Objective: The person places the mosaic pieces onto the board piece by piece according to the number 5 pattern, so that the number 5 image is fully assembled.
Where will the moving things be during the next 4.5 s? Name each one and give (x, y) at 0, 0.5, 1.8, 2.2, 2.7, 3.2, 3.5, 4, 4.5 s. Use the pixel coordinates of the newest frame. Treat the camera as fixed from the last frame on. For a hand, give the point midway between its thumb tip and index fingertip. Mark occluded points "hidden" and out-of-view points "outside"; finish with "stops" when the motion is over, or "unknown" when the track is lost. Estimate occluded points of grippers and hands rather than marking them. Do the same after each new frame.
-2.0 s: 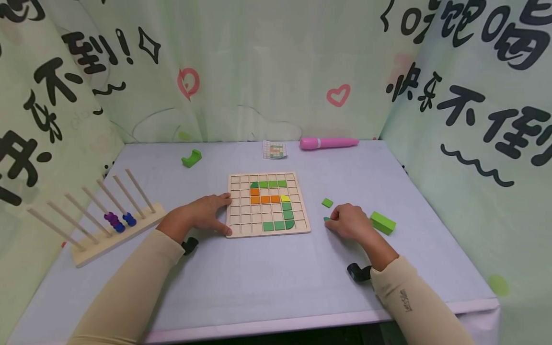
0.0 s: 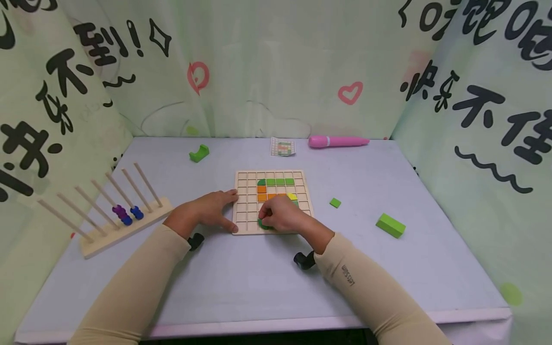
light green square mosaic tile: (336, 202) (336, 202) (336, 201) (335, 203) (331, 204) (316, 202) (302, 204) (275, 212) (262, 214)
right hand: (269, 221) (269, 222) (337, 199) (341, 203) (339, 205) (323, 203) (310, 204) (283, 209) (270, 211)

